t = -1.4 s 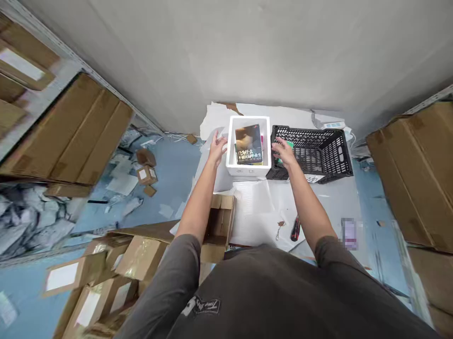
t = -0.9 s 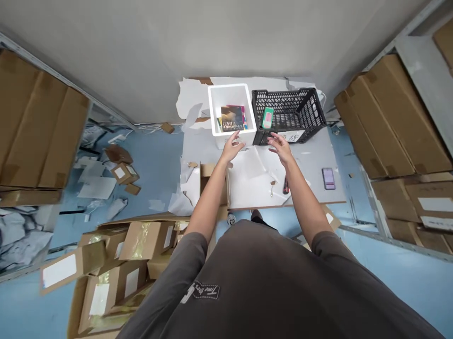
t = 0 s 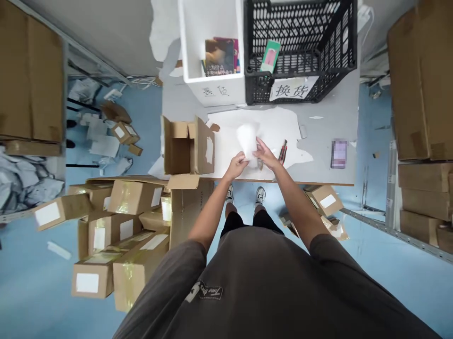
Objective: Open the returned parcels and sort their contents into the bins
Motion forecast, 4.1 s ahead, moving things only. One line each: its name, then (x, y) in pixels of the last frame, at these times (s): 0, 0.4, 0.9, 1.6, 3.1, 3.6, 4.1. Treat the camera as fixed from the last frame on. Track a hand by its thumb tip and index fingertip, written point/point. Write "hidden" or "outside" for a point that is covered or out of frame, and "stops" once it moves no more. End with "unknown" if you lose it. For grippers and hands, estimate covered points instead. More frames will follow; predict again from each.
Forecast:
open cardboard box: (186, 151) (186, 151) (191, 153) (204, 147) hidden hidden hidden
white translucent packing sheet: (248, 144) (208, 146) (188, 151) (196, 156) hidden hidden hidden
taped cardboard parcel: (140, 268) (140, 268) (140, 268) (140, 268) (140, 268) (140, 268) (157, 256)
left hand: (251, 160)/(251, 161) (190, 169)/(196, 159) (185, 187)/(187, 171) (184, 181)/(191, 178) (317, 210)/(328, 198) (166, 259)/(156, 247) (162, 295)/(132, 284)
right hand: (252, 152)/(251, 138) (203, 146)/(209, 139) (182, 172)/(187, 157) (211, 186)/(212, 170) (364, 224)/(393, 210) (202, 227)/(188, 207) (157, 278)/(120, 278)

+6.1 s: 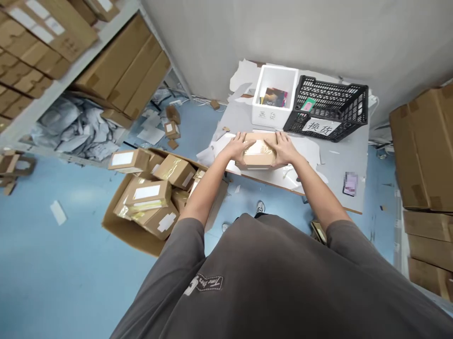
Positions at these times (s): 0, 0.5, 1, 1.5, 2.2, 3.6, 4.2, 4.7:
taped cardboard parcel: (259, 151) (261, 142) (259, 138) (259, 140) (259, 148) (269, 140) (267, 144) (264, 146)
left hand: (245, 167)/(254, 139) (246, 160)/(231, 149) (245, 142)/(239, 133) (247, 147)/(252, 136) (259, 179)/(252, 161) (257, 167)/(262, 149) (256, 144)/(256, 131) unknown
right hand: (268, 167)/(265, 138) (267, 157)/(270, 131) (264, 154)/(274, 128) (275, 157)/(290, 150) (266, 176)/(273, 159) (275, 164)/(281, 146) (274, 143)/(285, 125) (270, 139)/(275, 128)

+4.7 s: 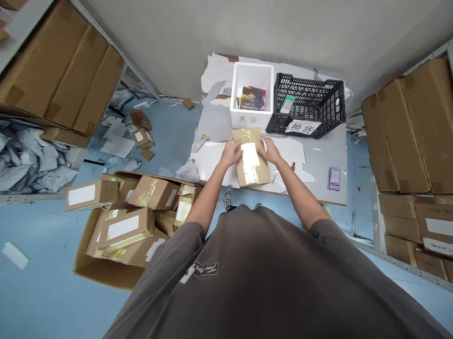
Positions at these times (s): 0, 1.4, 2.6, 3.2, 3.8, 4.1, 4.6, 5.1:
red and black utility knife: (292, 168) (292, 168) (292, 168) (292, 168) (285, 149) (240, 137) (240, 141) (250, 154)
right hand: (256, 150)/(259, 137) (256, 134)/(261, 123) (250, 145)/(253, 131) (292, 172)/(294, 172) (281, 151)/(284, 145) (242, 141)/(241, 135) (242, 145)/(242, 138) unknown

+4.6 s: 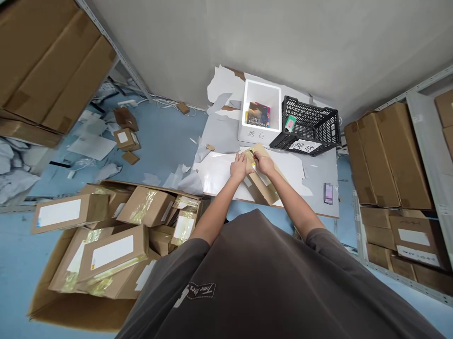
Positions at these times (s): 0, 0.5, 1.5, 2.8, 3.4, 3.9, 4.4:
taped cardboard parcel: (262, 175) (261, 178) (263, 173) (261, 171) (255, 177) (253, 177) (252, 174)
red and black utility knife: (255, 156) (266, 171) (288, 200) (293, 180) (295, 199) (296, 206) (298, 194)
left hand: (253, 169)/(248, 154) (252, 169)/(247, 155) (253, 170)/(244, 154) (267, 195)/(275, 181) (267, 197)/(271, 180) (266, 198)/(272, 181) (271, 183)/(271, 166)

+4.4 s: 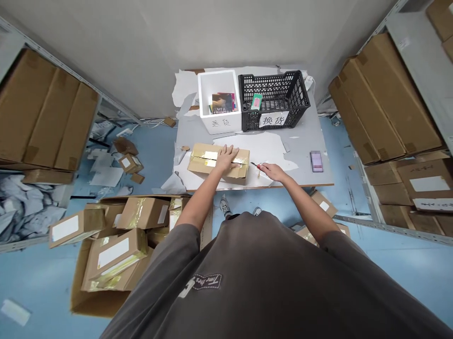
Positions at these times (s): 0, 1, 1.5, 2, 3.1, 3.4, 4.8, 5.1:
red and black utility knife: (262, 169) (263, 161) (258, 169) hidden (251, 138) (263, 171) (268, 178) (261, 168)
left hand: (240, 165)/(238, 149) (240, 166)/(240, 157) (229, 164)/(226, 150) (222, 168)/(215, 160) (231, 181)/(233, 161) (235, 181)/(234, 160) (239, 168)/(236, 151) (239, 167)/(236, 146)
right hand: (260, 166)/(261, 172) (262, 163)/(263, 162) (245, 171)/(257, 167) unknown

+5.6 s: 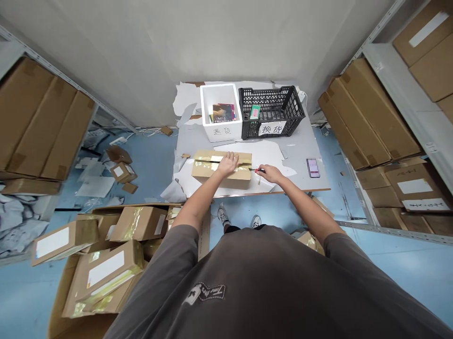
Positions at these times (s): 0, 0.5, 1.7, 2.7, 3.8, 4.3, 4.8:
red and black utility knife: (260, 170) (260, 166) (273, 177) (257, 160) (235, 174) (251, 174) (235, 171)
left hand: (241, 165)/(237, 156) (241, 167)/(237, 158) (241, 170)/(236, 161) (225, 178)/(214, 158) (219, 181)/(216, 179) (222, 182)/(219, 183) unknown
right hand: (257, 172)/(258, 172) (256, 167)/(257, 166) (276, 171)/(276, 175) (245, 160)/(256, 158) (225, 173)/(232, 172) (242, 170)/(248, 172) (223, 168)/(227, 167)

